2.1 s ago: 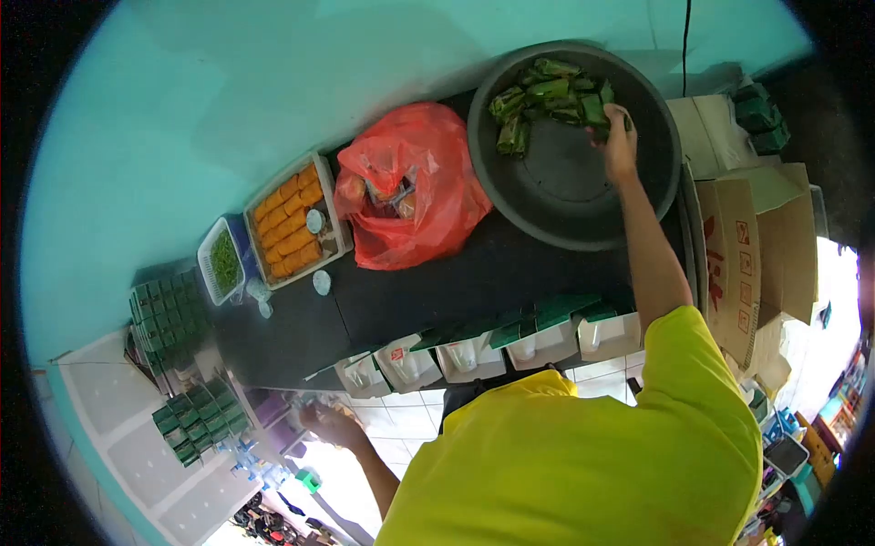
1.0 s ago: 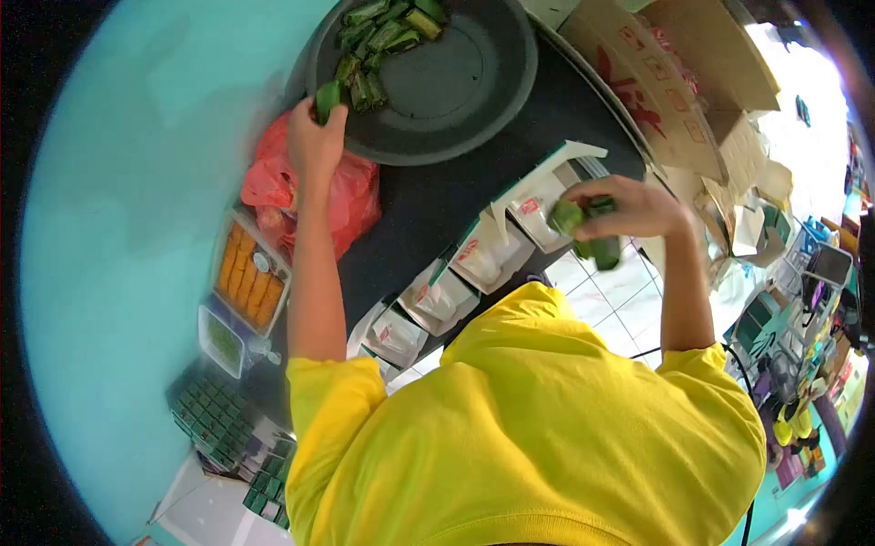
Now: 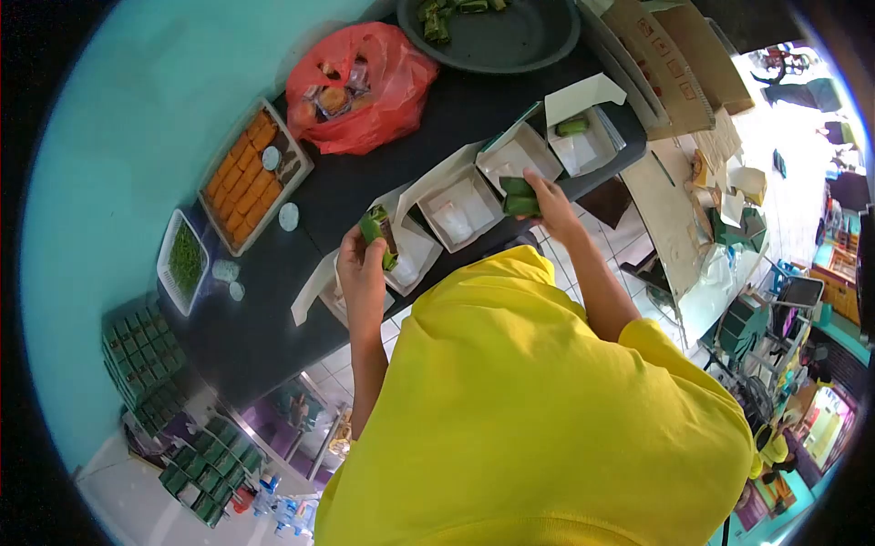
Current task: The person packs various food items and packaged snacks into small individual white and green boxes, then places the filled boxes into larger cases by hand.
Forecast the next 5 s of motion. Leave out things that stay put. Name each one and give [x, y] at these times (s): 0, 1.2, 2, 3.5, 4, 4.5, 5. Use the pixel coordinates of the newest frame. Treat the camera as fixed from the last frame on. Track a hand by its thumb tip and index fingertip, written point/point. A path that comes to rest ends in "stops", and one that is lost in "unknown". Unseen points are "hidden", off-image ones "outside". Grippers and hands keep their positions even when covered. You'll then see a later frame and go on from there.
green leaf-wrapped roll: [517, 187] [506, 146] stops
green leaf-wrapped roll: [521, 206] [457, 186] stops
green leaf-wrapped roll: [379, 236] [384, 273] [399, 229] stops
green leaf-wrapped roll: hidden hidden hidden hidden [321, 310] [353, 272] [353, 272]
green leaf-wrapped roll: hidden hidden hidden outside [349, 303] [331, 266] [462, 221]
left hand: [377, 240]/[371, 223] [381, 283]/[371, 271] [398, 254]/[390, 242] [415, 347]/[409, 346] [370, 318]/[356, 311] [365, 311]/[347, 308] [346, 310]/[332, 309]
right hand: [530, 168]/[518, 188] [474, 229]/[472, 229] [480, 226]/[480, 221] outside [341, 335]/[318, 332] [323, 311]/[305, 309] [421, 260]/[410, 242]

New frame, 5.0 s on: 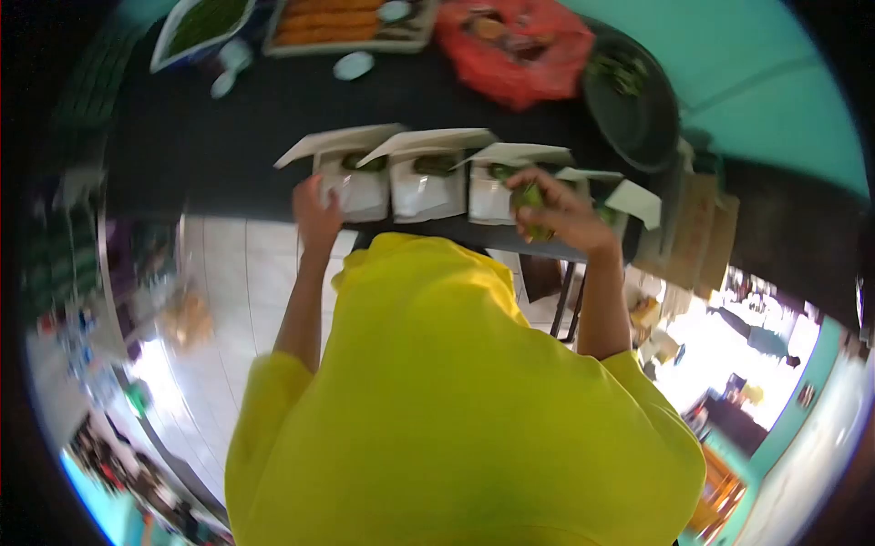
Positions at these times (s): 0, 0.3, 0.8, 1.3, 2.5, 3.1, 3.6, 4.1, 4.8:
green leaf-wrapped roll: [529, 209] [660, 149] [599, 109] stops
round pastry in clear wrapper: hidden hidden hidden hidden [496, 4] [363, 192] stops
round pastry in clear wrapper: hidden hidden hidden hidden hidden [591, 51] [471, 226] [480, 227] [443, 206]
round pastry in clear wrapper: hidden hidden hidden hidden hidden [587, 78] [477, 254] [481, 256] [451, 241]
left hand: [334, 190]/[322, 178] [386, 179]/[374, 176] [385, 174]/[378, 179] [422, 183]/[410, 182] [508, 8]/outside [367, 204]/[357, 178] [363, 204]/[369, 181] [367, 186]/[365, 182] [450, 215]/[438, 201]
right hand: [523, 211]/[515, 189] [661, 134]/[661, 125] [627, 76]/[621, 66] [485, 58]/[487, 43] [512, 39]/[511, 41] [597, 84]/[593, 69] [485, 270]/[479, 238] [485, 272]/[485, 240] [465, 254]/[458, 225]

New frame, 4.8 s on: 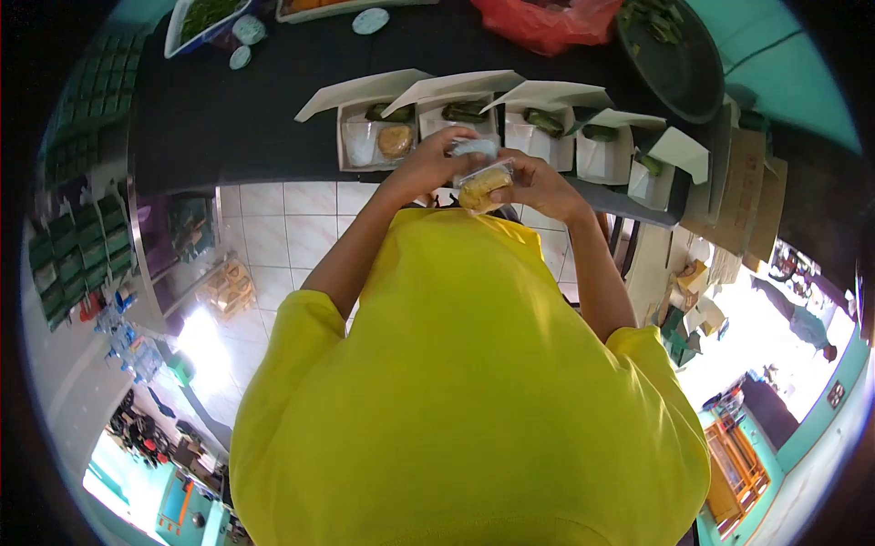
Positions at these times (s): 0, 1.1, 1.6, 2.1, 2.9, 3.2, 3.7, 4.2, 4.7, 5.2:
round pastry in clear wrapper: [484, 187] [543, 148] [529, 154] [546, 153] stops
round pastry in clear wrapper: hidden hidden hidden hidden hidden outside [546, 137] [610, 158] stops
round pastry in clear wrapper: hidden hidden hidden hidden hidden outside [512, 147] [495, 182] [541, 162] [671, 199]
left hand: [479, 157]/[467, 144] [480, 153]/[487, 144] [561, 61]/[555, 60] outside outside outside [550, 90]/[560, 131] [522, 144]/[514, 153] [565, 149]/[559, 144] [647, 173]/[639, 167]
right hand: [496, 198]/[489, 168] [565, 155]/[569, 141] [552, 151]/[551, 137] [579, 170]/[571, 148] [637, 179]/[632, 167] [680, 160]/[676, 140] [603, 139]/[581, 103] [623, 163]/[638, 167] [615, 179]/[619, 169] [677, 203]/[677, 192]

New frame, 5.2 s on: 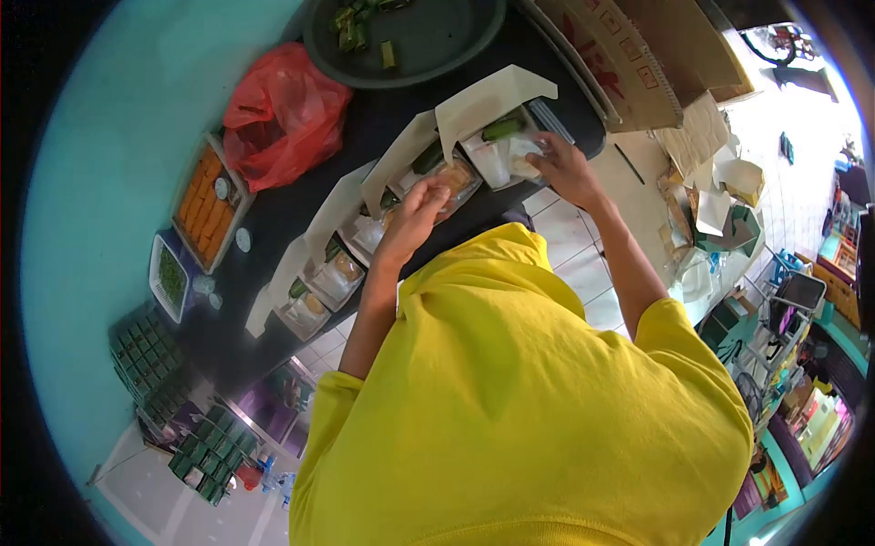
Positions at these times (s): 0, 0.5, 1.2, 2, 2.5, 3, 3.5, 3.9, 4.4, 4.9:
stack of patterned paper liners: [221, 188] [221, 188] [221, 188] [221, 188] [221, 188] [201, 234] [205, 258] [211, 268] [202, 283] [195, 289]
left hand: [444, 189]/[447, 179] [412, 205]/[418, 202] [382, 273]/[382, 269] [426, 336]/[430, 337] [242, 364]/[241, 360] [196, 263]/[207, 254] [203, 254]/[208, 243] [200, 266]/[206, 257] [190, 283]/[197, 274] [188, 285]/[192, 273]
right hand: [526, 161]/[526, 142] [517, 165]/[510, 154] [417, 50]/[403, 46] [325, 77]/[320, 67] [242, 229]/[238, 226] [208, 233]/[204, 232] [199, 251]/[196, 246] [199, 249]/[205, 245] [198, 277]/[197, 270] [189, 281]/[185, 281]

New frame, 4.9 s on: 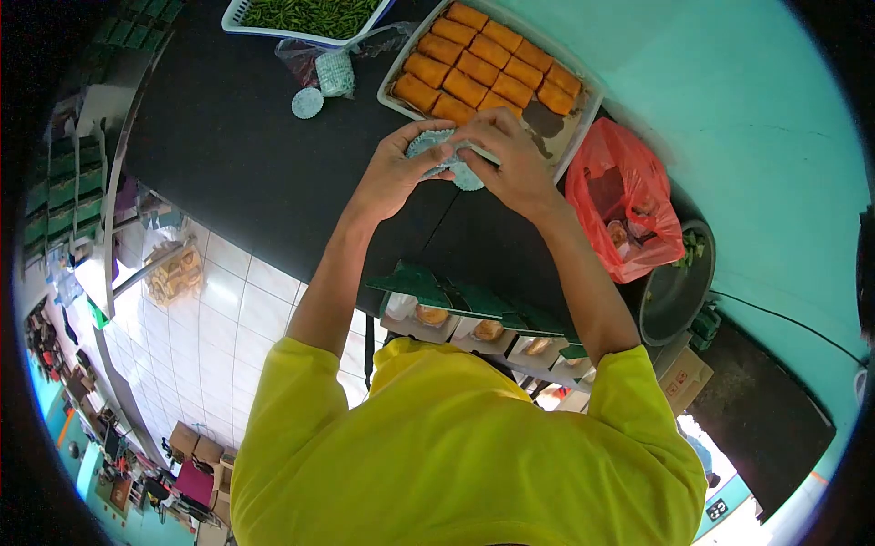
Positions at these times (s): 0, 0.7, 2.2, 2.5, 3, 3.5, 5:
stack of patterned paper liners: [432, 152] [421, 164] [464, 383] [448, 410] [427, 316] [405, 342] [400, 228]
orange breaded roll: [555, 98] [555, 98] [496, 408] [469, 407] [446, 314] [450, 306] [450, 306]
orange breaded roll: [499, 108] [499, 108] hidden hidden hidden hidden [463, 197]
left hand: [450, 144]/[452, 129] [423, 151]/[428, 152] [483, 386]/[488, 373] [465, 406]/[475, 385] [440, 321]/[432, 300] [418, 340]/[418, 327] [394, 222]/[394, 211]
right hand: [464, 154]/[461, 138] [511, 106]/[525, 107] [510, 407]/[506, 384] [479, 403]/[480, 381] [445, 325]/[466, 305] [423, 362]/[436, 342] [468, 221]/[472, 184]

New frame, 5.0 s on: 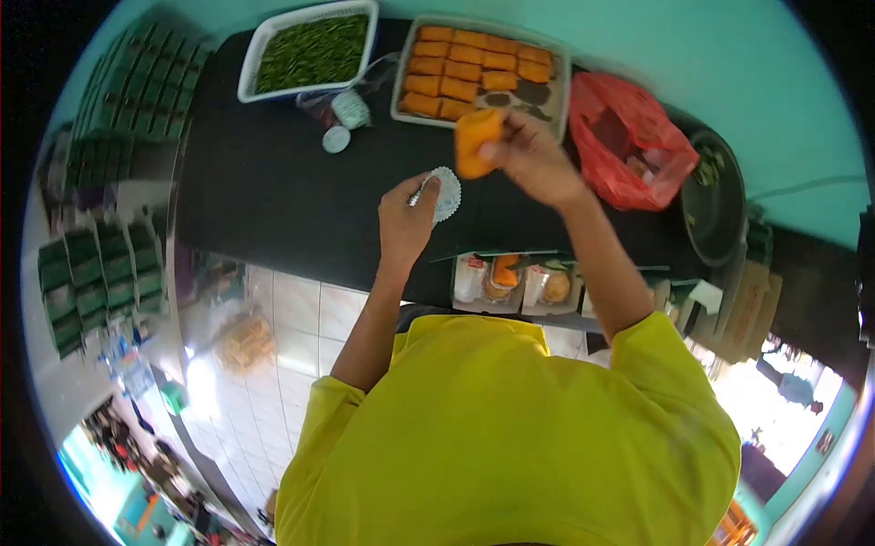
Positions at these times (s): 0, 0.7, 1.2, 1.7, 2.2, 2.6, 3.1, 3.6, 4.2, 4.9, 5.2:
stack of patterned paper liners: [440, 194] [512, 321] [496, 319] [514, 288] [427, 244] [385, 276] [440, 230] [575, 233] [592, 322] [606, 306] hidden
orange breaded roll: [477, 143] [527, 332] [563, 290] [565, 281] stops
orange breaded roll: [499, 81] [499, 81] [499, 81] [499, 81] [499, 81] [496, 91] [493, 94] [613, 255] [609, 324] [623, 348] [614, 392]
left hand: [433, 183]/[432, 181] [533, 293]/[528, 310] [516, 311]/[514, 312] [519, 295]/[532, 258] [436, 227]/[432, 230] [387, 255]/[390, 260] [443, 211]/[439, 213] [588, 227]/[588, 236] [612, 308]/[603, 305] [612, 329]/[612, 302] [607, 317]/[607, 288]
right hand: [483, 146]/[477, 127] [522, 348]/[545, 326] [560, 292]/[577, 287] [534, 299]/[537, 283] [507, 127]/[502, 120] [503, 88]/[506, 77] [488, 92]/[495, 83] [612, 279]/[623, 234] [612, 328]/[615, 313] [627, 346]/[628, 339] [623, 389]/[620, 384]

